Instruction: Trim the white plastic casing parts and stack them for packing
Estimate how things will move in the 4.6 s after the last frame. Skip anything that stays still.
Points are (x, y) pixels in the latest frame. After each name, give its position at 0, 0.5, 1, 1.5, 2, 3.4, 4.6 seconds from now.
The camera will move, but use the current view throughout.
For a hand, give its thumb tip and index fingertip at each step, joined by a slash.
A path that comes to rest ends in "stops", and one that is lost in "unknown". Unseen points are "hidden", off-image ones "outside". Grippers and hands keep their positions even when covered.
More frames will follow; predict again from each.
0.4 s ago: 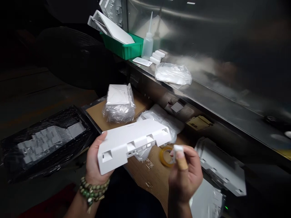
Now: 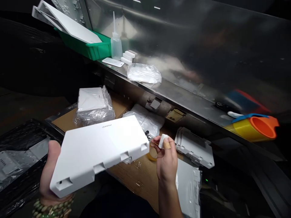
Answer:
white plastic casing: (100, 153) (107, 159) (117, 159) (129, 161) (130, 159) (106, 138) (105, 159)
small white sponge piece: (163, 141) (155, 149) (171, 154) (176, 161) (180, 171) (154, 157) (157, 138)
left hand: (56, 145)/(80, 135) (47, 144)/(94, 130) (106, 160)/(106, 154) (113, 170)/(117, 168) (61, 146)/(100, 126) (77, 123)/(91, 120) (76, 146)/(83, 139)
right hand: (166, 138)/(161, 138) (157, 147)/(153, 145) (172, 158)/(173, 153) (180, 161)/(175, 158) (184, 169)/(173, 171) (160, 161)/(158, 156) (160, 141)/(158, 137)

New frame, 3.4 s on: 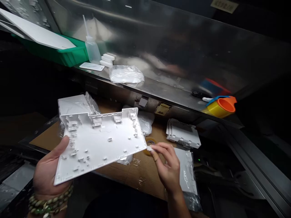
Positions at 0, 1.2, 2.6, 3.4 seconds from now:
white plastic casing: (101, 143) (104, 164) (122, 158) (156, 180)
small white sponge piece: (150, 148) (149, 132) hidden hidden
left hand: (67, 134)/(81, 129) (70, 158)/(76, 151) (92, 148)/(109, 144) (117, 153)/(118, 150)
right hand: (156, 150)/(153, 147) (153, 133)/(150, 130) (151, 146)/(149, 147) (175, 190)/(166, 183)

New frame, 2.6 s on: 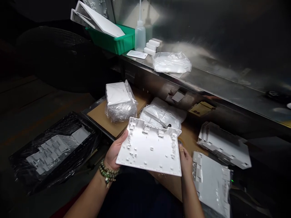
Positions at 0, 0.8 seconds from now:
white plastic casing: (151, 147) (179, 181)
left hand: (130, 131)/(142, 131) (143, 140)/(144, 138)
right hand: (181, 146)/(177, 146) (203, 202)/(190, 189)

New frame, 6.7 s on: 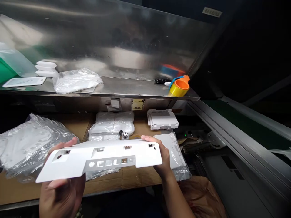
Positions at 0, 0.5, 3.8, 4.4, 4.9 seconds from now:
white plastic casing: (101, 159) (108, 161) (66, 175) (79, 167) (69, 168)
small white sponge piece: hidden hidden hidden (103, 155) (125, 134)
right hand: (148, 149)/(146, 139) (146, 149)/(145, 140) (130, 142)/(132, 140) (110, 157)/(107, 150) (123, 134)/(125, 134)

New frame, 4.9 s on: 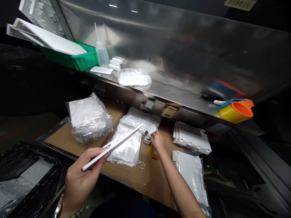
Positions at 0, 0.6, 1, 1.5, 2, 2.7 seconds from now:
white plastic casing: (114, 147) (114, 140) (119, 140) (120, 142) (119, 143) (120, 148)
small white sponge piece: (151, 136) (147, 130) (127, 142) (124, 148) (140, 137) (193, 126)
left hand: (107, 156)/(106, 152) (107, 154)/(107, 151) (113, 156)/(118, 154) (111, 160)/(117, 157) (109, 163)/(115, 160) (108, 158)/(106, 158)
right hand: (149, 134)/(151, 135) (146, 133)/(146, 130) (128, 147)/(125, 145) (134, 145)/(130, 144) (144, 138)/(140, 137) (191, 123)/(191, 123)

